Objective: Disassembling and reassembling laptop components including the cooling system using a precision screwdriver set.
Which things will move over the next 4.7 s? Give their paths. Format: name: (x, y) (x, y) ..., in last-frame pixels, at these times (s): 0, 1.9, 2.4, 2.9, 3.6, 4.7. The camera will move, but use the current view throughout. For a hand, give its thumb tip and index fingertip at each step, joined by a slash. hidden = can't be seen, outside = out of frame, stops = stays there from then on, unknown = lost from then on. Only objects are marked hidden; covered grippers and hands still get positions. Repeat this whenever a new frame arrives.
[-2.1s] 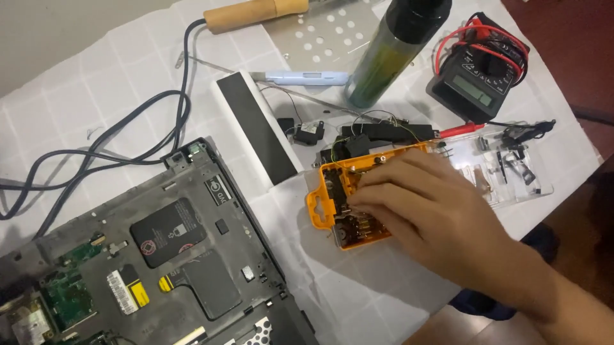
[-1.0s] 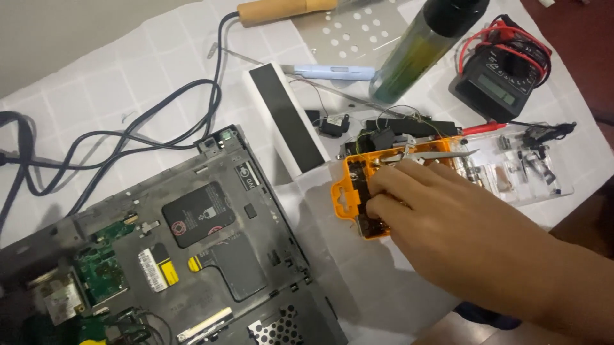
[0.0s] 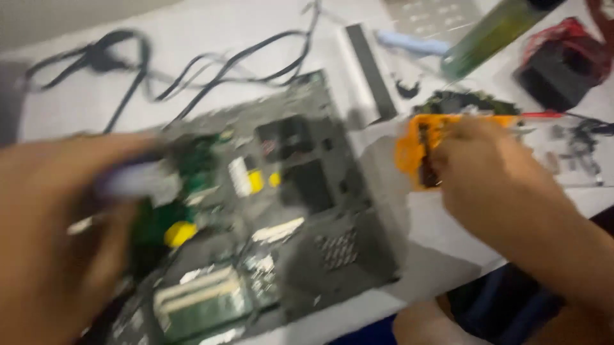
blue and gray screwdriver: (125, 182) (188, 220) (188, 220) (188, 220) (188, 220) (184, 208)
right hand: (444, 185)/(445, 192) (481, 177)/(449, 192) (462, 155)/(452, 178) (352, 194)/(359, 218) (104, 222)/(109, 243) (170, 232)/(161, 205)

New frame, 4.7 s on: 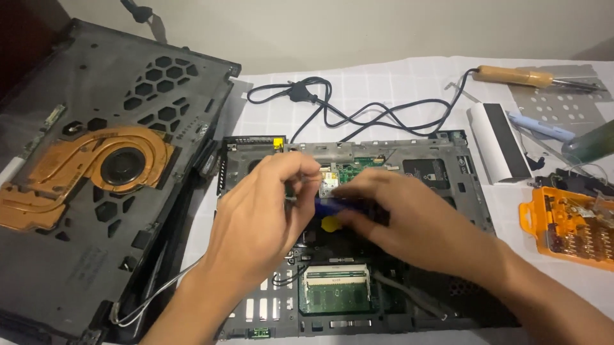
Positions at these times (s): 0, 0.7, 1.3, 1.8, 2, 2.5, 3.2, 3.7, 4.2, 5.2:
blue and gray screwdriver: (331, 206) (429, 113) (431, 118) (419, 135) (418, 145) (348, 111) (338, 119) (337, 120) (343, 136) (351, 129)
left hand: (300, 186)/(311, 173) (309, 193)/(316, 209) (320, 192)/(343, 191) (314, 192)/(321, 195) (327, 195)/(329, 176) (339, 179)/(340, 170) (334, 176)/(339, 173) (334, 179)/(338, 180) (332, 181)/(331, 183) (339, 180)/(350, 177)
right hand: (338, 215)/(326, 196) (509, 71)/(471, 80) (510, 71)/(469, 80) (480, 94)/(454, 93) (481, 116)/(451, 102) (369, 100)/(349, 60) (346, 135)/(333, 102) (340, 148)/(337, 115) (338, 169)/(342, 138) (342, 159)/(315, 119)

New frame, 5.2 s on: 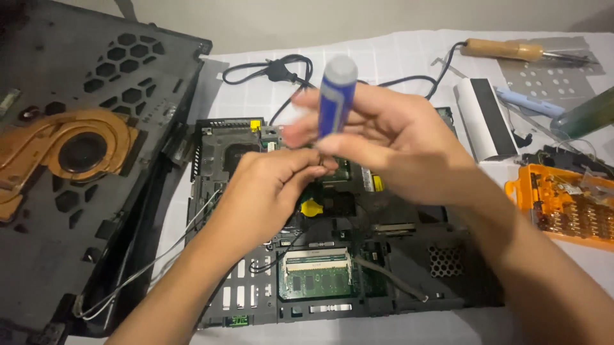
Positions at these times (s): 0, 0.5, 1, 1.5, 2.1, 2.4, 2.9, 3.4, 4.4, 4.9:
blue and gray screwdriver: (333, 113) (339, 114) (327, 106) (328, 107) (313, 107) (306, 116) (295, 133) (368, 122) (453, 110) (469, 104)
left hand: (322, 169)/(334, 165) (323, 169)/(334, 165) (330, 169)/(334, 154) (325, 167)/(323, 173) (318, 164)/(323, 158) (315, 170)/(325, 164) (319, 169)/(321, 170) (305, 172)/(282, 188) (308, 180)/(315, 156) (311, 208)/(340, 206)
right hand: (322, 146)/(291, 103) (321, 143)/(290, 109) (302, 151)/(297, 118) (302, 149)/(299, 112) (307, 149)/(289, 108) (290, 159)/(316, 152) (319, 9)/(300, 96) (272, 55)/(288, 134) (453, 72)/(391, 114) (471, 69)/(402, 112)

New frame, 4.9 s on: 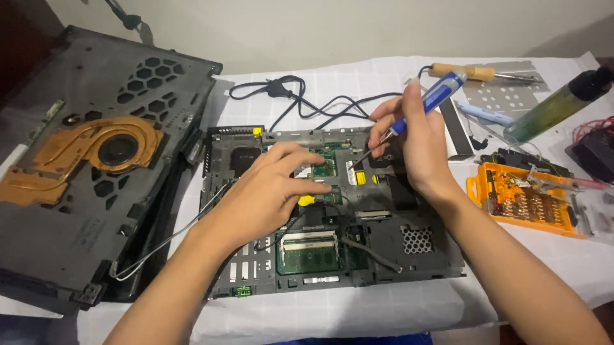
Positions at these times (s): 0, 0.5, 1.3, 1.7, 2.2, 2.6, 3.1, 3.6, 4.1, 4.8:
blue and gray screwdriver: (420, 109) (421, 108) (408, 116) (400, 119) (396, 122) (397, 124) (400, 123) (401, 121) (398, 113) (351, 139)
thin black cable with gray sleeve: (370, 253) (370, 253) (367, 252) (365, 251) hidden hidden hidden (341, 168) (271, 174) (259, 206)
left hand: (302, 195)/(326, 194) (317, 193)/(322, 187) (303, 204)/(311, 197) (299, 249)/(301, 220) (249, 153)/(253, 144) (224, 110)/(231, 93) (301, 156)/(312, 151) (301, 188)/(305, 151) (263, 181)/(278, 162) (239, 211)/(251, 201)
right hand: (417, 82)/(373, 117) (421, 81)/(375, 116) (416, 81)/(373, 115) (412, 82)/(370, 116) (404, 81)/(367, 120) (403, 83)/(366, 123) (396, 92)/(346, 117) (369, 138)/(370, 151) (371, 122)/(375, 135) (333, 145)/(348, 156)

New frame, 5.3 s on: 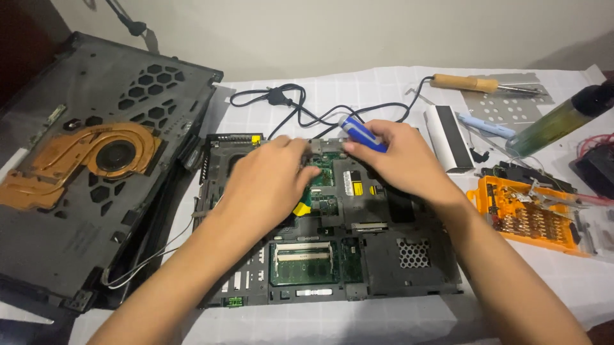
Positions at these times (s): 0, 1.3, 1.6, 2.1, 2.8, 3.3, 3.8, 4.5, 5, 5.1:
blue and gray screwdriver: (366, 137) (387, 127) (386, 129) (386, 129) (385, 129) (382, 131) (382, 132) (377, 141) (363, 156) (364, 157)
left hand: (311, 169)/(304, 154) (315, 164)/(327, 159) (313, 158)/(322, 154) (320, 157)/(330, 151) (320, 156)/(329, 148) (319, 156)/(328, 150) (317, 156)/(328, 150) (320, 162)/(328, 159) stops
right hand: (347, 147)/(351, 145) (367, 137)/(372, 130) (367, 139)/(373, 133) (370, 139)/(373, 132) (367, 137)/(369, 131) (364, 139)/(367, 134) (362, 140)/(366, 134) (362, 151)/(361, 145) (361, 168)/(353, 156) (362, 166)/(357, 157)

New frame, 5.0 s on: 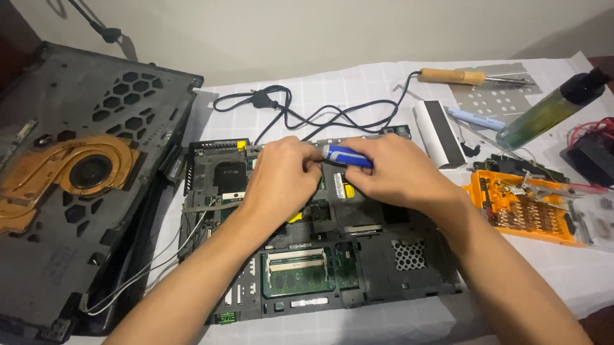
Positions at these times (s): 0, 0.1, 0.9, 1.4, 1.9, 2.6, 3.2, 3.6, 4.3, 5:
blue and gray screwdriver: (353, 157) (354, 158) (371, 133) (360, 145) (361, 146) (381, 125) (370, 141) (360, 146) (321, 170) (299, 204)
thin black cable with gray sleeve: (207, 207) (208, 207) hidden hidden (265, 223) (265, 221) hidden hidden hidden hidden
left hand: (310, 165)/(318, 159) (312, 166)/(320, 160) (251, 152)/(268, 142) (226, 222)/(237, 214) (211, 245)/(254, 221) (248, 231)/(260, 216) (292, 189)/(292, 188) (298, 188)/(296, 180) (305, 148)/(311, 127) (291, 149)/(298, 143)
right hand: (352, 170)/(343, 158) (353, 168)/(347, 159) (358, 140)/(356, 131) (344, 155)/(343, 139) (346, 155)/(343, 139) (360, 128)/(371, 135) (347, 149)/(349, 125) (339, 154)/(338, 135) (341, 188)/(333, 211) (381, 216)/(357, 209)

